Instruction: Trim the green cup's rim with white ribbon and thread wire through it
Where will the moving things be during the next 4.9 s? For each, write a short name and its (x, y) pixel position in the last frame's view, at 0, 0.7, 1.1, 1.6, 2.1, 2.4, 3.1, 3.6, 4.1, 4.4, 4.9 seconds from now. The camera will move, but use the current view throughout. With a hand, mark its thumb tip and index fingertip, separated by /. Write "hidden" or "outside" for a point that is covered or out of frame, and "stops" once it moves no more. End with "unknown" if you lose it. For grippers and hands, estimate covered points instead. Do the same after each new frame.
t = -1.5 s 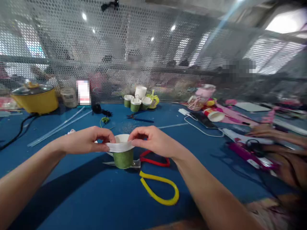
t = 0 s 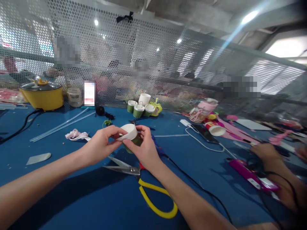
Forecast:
green paper cup: (130, 138) (135, 138) (135, 140) (140, 147) (141, 150) (141, 152) (142, 156) (129, 143) (133, 141) (140, 135) (138, 135)
white ribbon strip: (127, 136) (131, 134) (132, 136) (139, 149) (143, 161) (143, 162) (144, 167) (127, 140) (129, 137) (129, 130) (127, 137)
left hand: (122, 140)/(127, 136) (121, 137)/(122, 132) (124, 138)/(118, 134) (124, 145)/(119, 136) (124, 147)/(124, 138) (123, 145)/(122, 142) (122, 146)/(124, 142) (119, 140)/(119, 142) (118, 143)/(120, 137) (115, 136)/(115, 137) (111, 123)/(113, 121)
right hand: (124, 140)/(135, 128) (132, 133)/(138, 126) (139, 130)/(134, 125) (147, 132)/(130, 134) (150, 133)/(126, 138) (148, 132)/(125, 146) (143, 131)/(126, 158) (140, 126)/(133, 125) (129, 137)/(133, 123) (139, 129)/(143, 118) (135, 133)/(141, 119)

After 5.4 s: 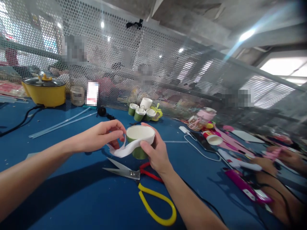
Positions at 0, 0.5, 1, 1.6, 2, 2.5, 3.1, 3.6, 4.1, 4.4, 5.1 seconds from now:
green paper cup: (140, 141) (140, 140) (139, 140) (137, 142) (137, 143) (136, 145) (138, 142) (137, 143) (137, 143) (136, 144) (133, 147)
white ribbon strip: (128, 149) (139, 141) (135, 143) (135, 144) (133, 145) (134, 144) (138, 143) (138, 143) (137, 143) (136, 144) (131, 145)
left hand: (124, 133)/(126, 135) (133, 151)/(128, 141) (129, 145)/(131, 142) (127, 144)/(129, 142) (127, 142)/(127, 142) (128, 142)/(128, 138) (132, 142)/(119, 135) (130, 142)/(124, 145) (130, 142)/(126, 147) (128, 142)/(123, 148) (126, 145)/(126, 141)
right hand: (139, 140)/(142, 125) (137, 140)/(143, 125) (135, 140)/(141, 125) (133, 143)/(139, 126) (133, 144)/(138, 128) (134, 144)/(137, 128) (136, 144)/(142, 126) (135, 144)/(141, 126) (134, 144)/(140, 127) (133, 144)/(139, 127) (127, 149)/(132, 132)

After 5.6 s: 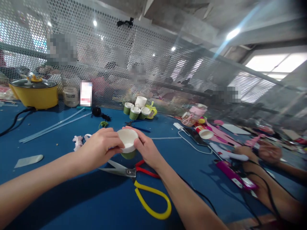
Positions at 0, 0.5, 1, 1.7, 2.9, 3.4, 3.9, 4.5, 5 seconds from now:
green paper cup: (128, 144) (129, 142) (128, 142) (127, 142) (116, 152) (119, 153) (117, 143) stops
white ribbon strip: (128, 149) (126, 137) (121, 136) (118, 141) (107, 125) (90, 105) (100, 125) (113, 154) (114, 157)
left hand: (123, 147)/(122, 151) (122, 143)/(120, 146) (121, 141)/(118, 144) (120, 142)/(119, 140) (107, 117)/(101, 119) (90, 98)/(85, 101) (109, 114)/(101, 116) (127, 143)/(120, 145) (128, 150)/(122, 148)
right hand: (135, 139)/(125, 128) (124, 145)/(130, 125) (121, 145)/(123, 132) (122, 144)/(124, 130) (115, 155)/(117, 134) (119, 152)/(120, 139) (119, 146)/(122, 135) (122, 148)/(119, 146) (125, 144)/(122, 149)

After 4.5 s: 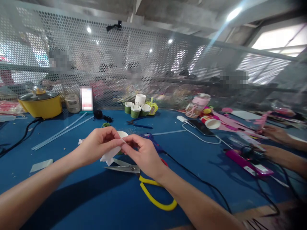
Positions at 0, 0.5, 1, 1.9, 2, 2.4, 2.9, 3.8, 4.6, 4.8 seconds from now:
white ribbon strip: (113, 151) (114, 154) (120, 164) (111, 150) (109, 149) (98, 137) (103, 138) (104, 138) (111, 143) (112, 144)
tangled white ribbon bundle: (81, 141) (81, 141) (81, 141) (81, 141) (81, 141) (94, 159) (73, 153) stops
red and yellow scissors: (141, 174) (141, 174) (141, 174) (140, 174) (140, 175) (149, 170) (143, 173) (144, 173) (141, 168) (140, 169)
left hand: (124, 140)/(119, 143) (126, 146)/(121, 145) (129, 156)/(124, 166) (116, 146)/(114, 156) (114, 143)/(113, 152) (102, 131)/(104, 140) (106, 135)/(109, 143) (106, 134)/(109, 143) (113, 144)/(111, 152) (114, 145)/(110, 154)
right hand: (121, 145)/(118, 143) (123, 141)/(121, 146) (126, 151)/(126, 156) (152, 188)/(136, 162) (152, 189)/(135, 162) (149, 186)/(141, 164) (156, 175)/(133, 175) (153, 174)/(134, 176) (156, 166)/(129, 174) (155, 167)/(129, 175)

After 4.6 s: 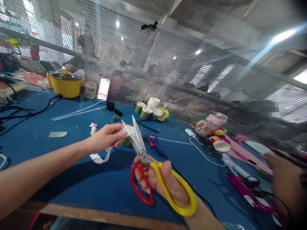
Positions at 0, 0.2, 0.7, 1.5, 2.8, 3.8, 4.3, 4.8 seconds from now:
green paper cup: (126, 140) (126, 140) (126, 140) (126, 140) (126, 140) (126, 140) (126, 140) (130, 121)
white ribbon strip: (127, 130) (127, 131) (128, 132) (109, 129) (132, 154) (134, 154) (155, 144) (135, 157)
tangled white ribbon bundle: (93, 129) (93, 129) (93, 129) (104, 137) (98, 140) (124, 106) (128, 108) (128, 108)
red and yellow scissors: (146, 160) (145, 160) (146, 162) (149, 171) (150, 174) stops
left hand: (129, 131)/(124, 138) (129, 132)/(123, 140) (130, 134)/(123, 144) (121, 118)/(120, 126) (92, 149)/(102, 127) (128, 103)/(128, 96) (147, 151)/(151, 132) (131, 128)/(134, 115)
right hand: (166, 159)/(136, 161) (165, 159)/(136, 162) (159, 157)/(137, 165) (154, 182)/(150, 167) (137, 149)/(134, 152) (141, 150)/(136, 153) (149, 142)/(142, 149) (135, 160)/(130, 164)

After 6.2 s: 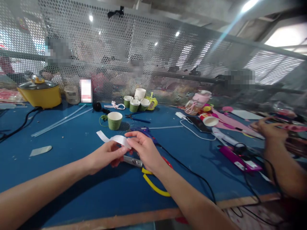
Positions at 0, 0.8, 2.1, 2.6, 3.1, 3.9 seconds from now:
white ribbon strip: (117, 140) (107, 136) (91, 120) (91, 120) (92, 124) (96, 124)
red and yellow scissors: (143, 167) (142, 165) (129, 151) stops
left hand: (130, 147)/(129, 156) (115, 141)/(115, 136) (96, 119)/(97, 121) (95, 119)/(96, 120) (103, 125)/(103, 125) (102, 124)/(102, 128)
right hand: (127, 138)/(125, 136) (158, 177)/(143, 160) (136, 143)/(121, 159) (131, 148)/(120, 161) (131, 143)/(120, 159) (130, 145)/(120, 159)

